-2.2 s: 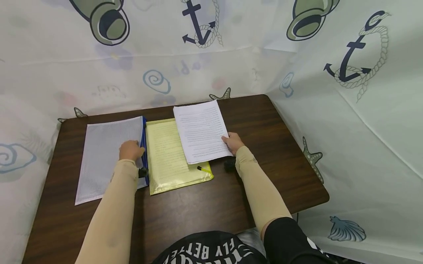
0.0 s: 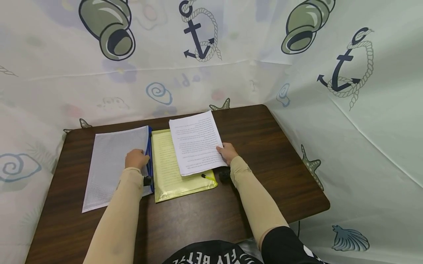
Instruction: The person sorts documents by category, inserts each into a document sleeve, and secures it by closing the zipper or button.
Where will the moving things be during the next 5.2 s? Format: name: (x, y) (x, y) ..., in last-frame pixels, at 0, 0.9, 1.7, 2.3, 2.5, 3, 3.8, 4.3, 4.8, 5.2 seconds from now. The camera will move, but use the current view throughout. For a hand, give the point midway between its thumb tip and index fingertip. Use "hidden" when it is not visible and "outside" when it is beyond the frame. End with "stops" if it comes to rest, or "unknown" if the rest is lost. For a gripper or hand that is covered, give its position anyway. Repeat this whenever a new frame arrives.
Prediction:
white printed paper sheets: (197, 143) (190, 146) (186, 146) (181, 152) (182, 154) (175, 149) stops
right hand: (211, 146) (204, 148) (200, 148) (197, 150) (197, 151) (189, 150) (186, 150) stops

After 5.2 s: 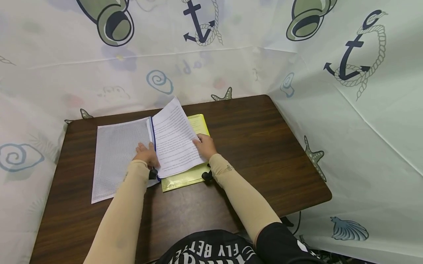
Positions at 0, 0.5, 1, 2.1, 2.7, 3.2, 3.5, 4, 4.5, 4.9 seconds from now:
right hand: (187, 139) (187, 140) (186, 143) (187, 143) (187, 143) (186, 144) (188, 146) (186, 147) (185, 148) (184, 151)

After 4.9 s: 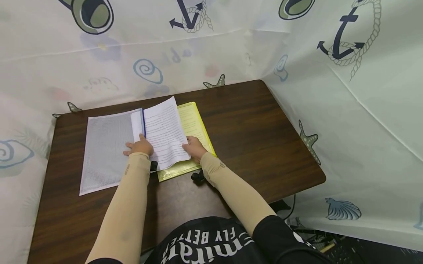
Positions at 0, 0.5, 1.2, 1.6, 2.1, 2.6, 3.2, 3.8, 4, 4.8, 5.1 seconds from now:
white printed paper sheets: (160, 133) (159, 134) (156, 136) (155, 137) (153, 137) (152, 137) (151, 138) stops

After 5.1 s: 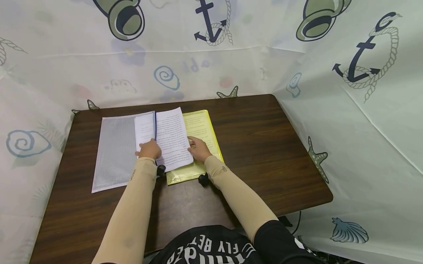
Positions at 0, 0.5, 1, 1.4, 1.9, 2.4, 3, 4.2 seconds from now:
white printed paper sheets: (163, 141) (158, 142) (158, 142) (154, 143) (154, 144) (152, 144) (150, 144) (146, 145)
right hand: (182, 142) (177, 143) (178, 144) (173, 146) (175, 145) (172, 145) (171, 145) (168, 146)

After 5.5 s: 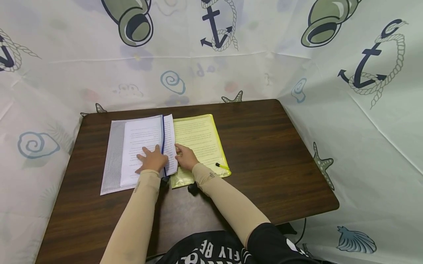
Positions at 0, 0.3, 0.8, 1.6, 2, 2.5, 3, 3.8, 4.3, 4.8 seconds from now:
white printed paper sheets: (149, 147) (149, 148) (145, 149) (145, 149) (141, 150) stops
right hand: (170, 150) (169, 149) (168, 150) (167, 151) (163, 151) (165, 148) (164, 148) (167, 140) (163, 118) (162, 117)

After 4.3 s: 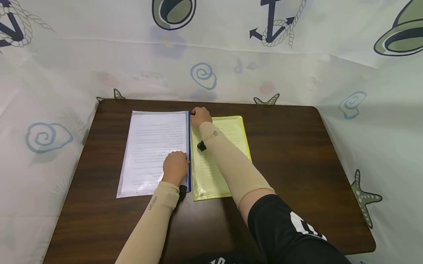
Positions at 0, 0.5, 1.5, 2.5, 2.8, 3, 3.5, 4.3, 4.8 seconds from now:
clear document sleeve with blue zipper: (157, 153) (156, 152) (157, 152) (158, 149) (157, 149) (156, 150) (160, 152) (166, 155) (165, 159)
left hand: (182, 162) (182, 161) (183, 159) (182, 161) (182, 161) (182, 160) (177, 121) (185, 114) (186, 116)
right hand: (187, 114) (187, 114) (182, 107) (191, 115) (188, 121) (186, 122) (187, 122) stops

